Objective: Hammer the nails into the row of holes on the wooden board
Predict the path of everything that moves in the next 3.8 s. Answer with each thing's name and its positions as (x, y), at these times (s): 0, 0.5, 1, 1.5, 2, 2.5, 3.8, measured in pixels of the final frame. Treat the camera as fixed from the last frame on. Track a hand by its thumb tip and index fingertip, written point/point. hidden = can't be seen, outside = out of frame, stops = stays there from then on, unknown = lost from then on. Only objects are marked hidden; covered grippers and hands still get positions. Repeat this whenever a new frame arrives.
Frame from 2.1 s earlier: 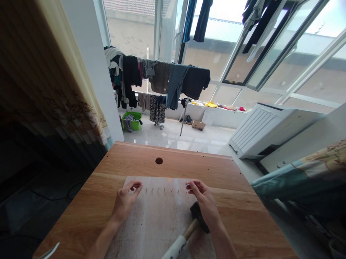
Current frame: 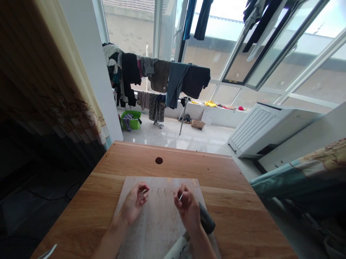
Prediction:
bunch of steel nails: (141, 196) (144, 200) (147, 204) (149, 209) (151, 214) (147, 218) hidden
left hand: (147, 185)/(145, 188) (161, 189)/(161, 191) unknown
right hand: (182, 192)/(184, 196) (175, 190)/(174, 190) (165, 187)/(164, 191) (153, 209)/(150, 193) (172, 220)/(163, 215) (175, 217)/(167, 214) (157, 218)/(154, 223)

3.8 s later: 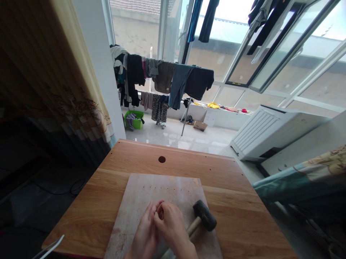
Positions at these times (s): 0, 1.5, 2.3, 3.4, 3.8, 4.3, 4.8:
bunch of steel nails: hidden (161, 223) (157, 221) (162, 217) (150, 224) (149, 209) (145, 208)
left hand: (156, 205)/(164, 202) (154, 206)/(163, 204) (153, 209)/(158, 201) (161, 216)/(166, 210) (162, 224)/(161, 221) (155, 213)/(156, 208) (148, 212)/(151, 206)
right hand: (159, 214)/(156, 219) (158, 221)/(157, 223) (162, 231)/(158, 221) (166, 221)/(161, 220) (178, 220)/(174, 220) (182, 227)/(177, 228) (181, 228)/(177, 228)

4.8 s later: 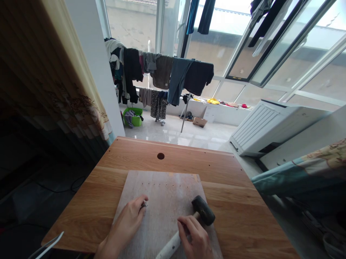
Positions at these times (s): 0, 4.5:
pale wooden board: (163, 217) (130, 199)
bunch of steel nails: (144, 204) (137, 216)
left hand: (147, 208)/(150, 202) (84, 202)/(79, 197)
right hand: (180, 223)/(175, 223) (170, 217)/(170, 209)

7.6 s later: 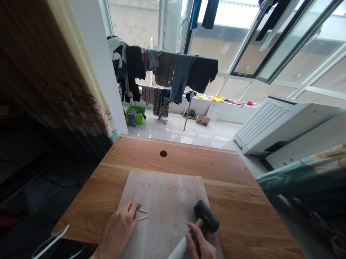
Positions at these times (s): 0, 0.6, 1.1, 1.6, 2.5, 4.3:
black rubber mallet: hidden hidden (213, 221) (211, 219) (203, 206) hidden
steel nail: hidden (130, 204) (178, 200) (187, 188) stops
left hand: (134, 212)/(140, 208) (129, 209)/(132, 206) (178, 201)/(180, 201) (188, 189)/(190, 189) stops

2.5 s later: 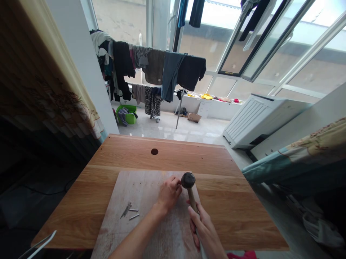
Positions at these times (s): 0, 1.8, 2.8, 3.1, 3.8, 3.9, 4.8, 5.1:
black rubber mallet: (192, 200) hidden (198, 203) (198, 203) (195, 199) (193, 200) (204, 199) (193, 201)

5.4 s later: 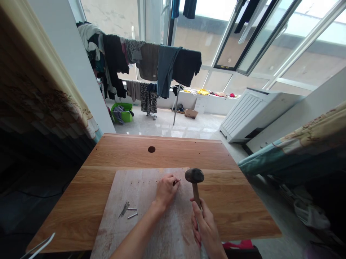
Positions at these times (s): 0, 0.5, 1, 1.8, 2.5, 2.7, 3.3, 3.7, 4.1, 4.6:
steel nail: (132, 216) (132, 216) (132, 216) (132, 216) (132, 216) (132, 216) (132, 216) (132, 216) (132, 216) (144, 204)
left hand: (178, 181)/(180, 184) (178, 182)/(180, 181) (179, 182)/(180, 183) (179, 182)/(180, 183) (179, 181)/(180, 184) (178, 181)/(180, 185) (179, 182)/(181, 184) (179, 182)/(181, 185) (179, 182)/(181, 184) (141, 205)/(143, 206)

